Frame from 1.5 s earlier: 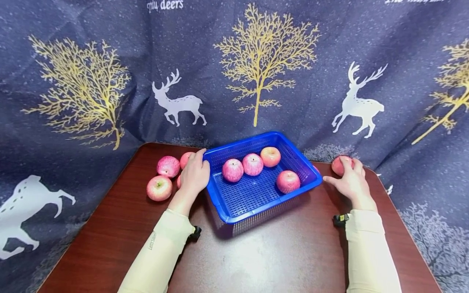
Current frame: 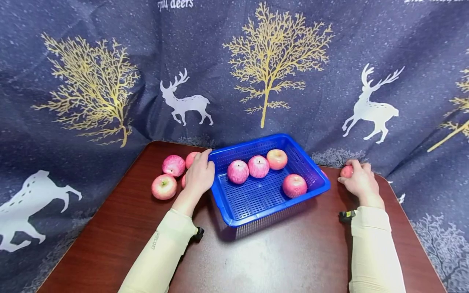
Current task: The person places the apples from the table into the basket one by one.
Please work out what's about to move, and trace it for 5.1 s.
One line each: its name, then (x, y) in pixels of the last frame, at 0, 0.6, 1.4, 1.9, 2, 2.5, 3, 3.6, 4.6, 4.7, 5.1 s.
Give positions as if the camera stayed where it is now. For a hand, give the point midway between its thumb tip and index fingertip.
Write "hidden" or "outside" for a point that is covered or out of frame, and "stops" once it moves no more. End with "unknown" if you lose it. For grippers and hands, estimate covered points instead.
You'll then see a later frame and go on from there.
red apple: (350, 173) (350, 171) (350, 158) (340, 154) (337, 154) (322, 155) (310, 159) (294, 164) (277, 175) (276, 176) (273, 179)
right hand: (345, 171) (346, 167) (345, 153) (336, 148) (333, 148) (316, 152) (304, 156) (286, 164) (269, 177) (268, 178) (266, 182)

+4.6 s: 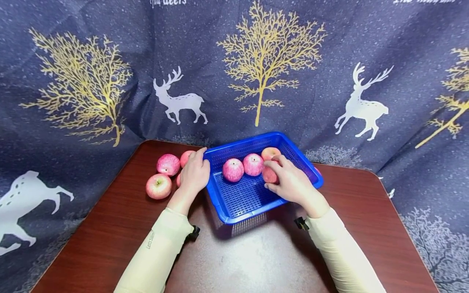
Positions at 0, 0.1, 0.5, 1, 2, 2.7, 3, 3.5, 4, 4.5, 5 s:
red apple: (272, 173) (271, 173) (267, 177) (266, 181) (265, 188) (267, 191) stops
right hand: (264, 175) (263, 176) (261, 180) (258, 185) (258, 193) (258, 194) (258, 192) (278, 167) (299, 154) (310, 147) (319, 146)

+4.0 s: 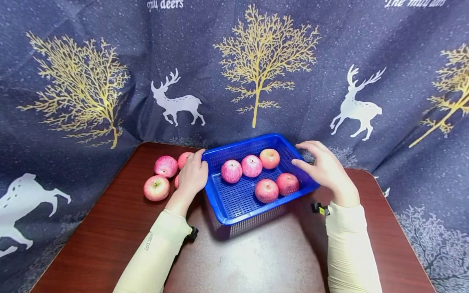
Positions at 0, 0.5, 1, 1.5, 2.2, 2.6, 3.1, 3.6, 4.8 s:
right hand: (295, 154) (306, 147) (315, 146) (317, 150) (310, 159) (309, 161) (306, 169) (309, 173) (313, 171)

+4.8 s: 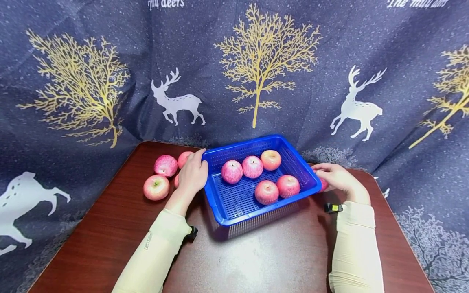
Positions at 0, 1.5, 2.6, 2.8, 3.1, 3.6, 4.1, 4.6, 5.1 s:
pink-red streaked apple: (322, 181) (327, 156) (310, 151) (302, 153) (289, 157) (273, 163) (261, 171) (251, 179) (244, 187)
right hand: (313, 172) (326, 148) (308, 147) (299, 150) (285, 155) (268, 163) (254, 172) (243, 182) (235, 191)

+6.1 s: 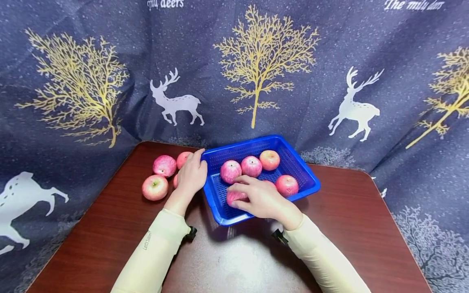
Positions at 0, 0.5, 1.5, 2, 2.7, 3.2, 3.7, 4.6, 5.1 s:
right hand: (229, 198) (231, 203) (233, 202) (235, 202) (239, 204) (252, 187) (278, 173) (298, 162) (301, 159)

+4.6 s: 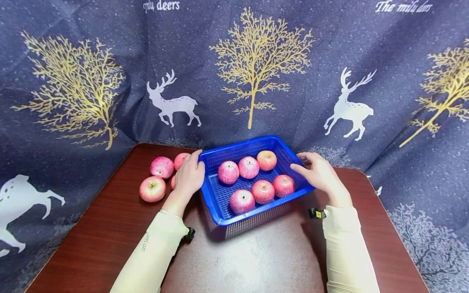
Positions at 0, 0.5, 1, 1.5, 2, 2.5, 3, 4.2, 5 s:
left hand: (200, 155) (200, 154) (200, 154) (199, 154) (200, 154) (199, 154) (193, 151) (159, 154) (161, 163)

